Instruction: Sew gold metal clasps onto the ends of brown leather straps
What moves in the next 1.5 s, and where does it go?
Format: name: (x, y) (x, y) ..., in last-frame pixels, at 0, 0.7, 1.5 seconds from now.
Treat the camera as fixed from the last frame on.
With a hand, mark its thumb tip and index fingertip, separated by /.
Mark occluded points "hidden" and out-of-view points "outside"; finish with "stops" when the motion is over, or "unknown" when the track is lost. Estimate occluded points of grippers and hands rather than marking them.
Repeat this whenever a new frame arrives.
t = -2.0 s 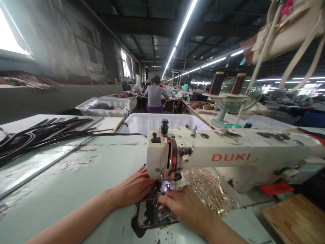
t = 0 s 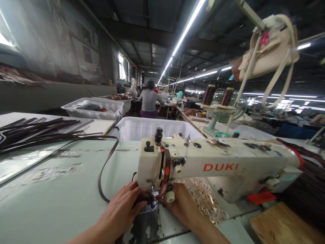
left hand: (142, 200)/(144, 200) (143, 197)/(148, 193) (138, 203)/(143, 200)
right hand: (163, 197)/(161, 201) (161, 197)/(160, 199) (158, 203)/(161, 197)

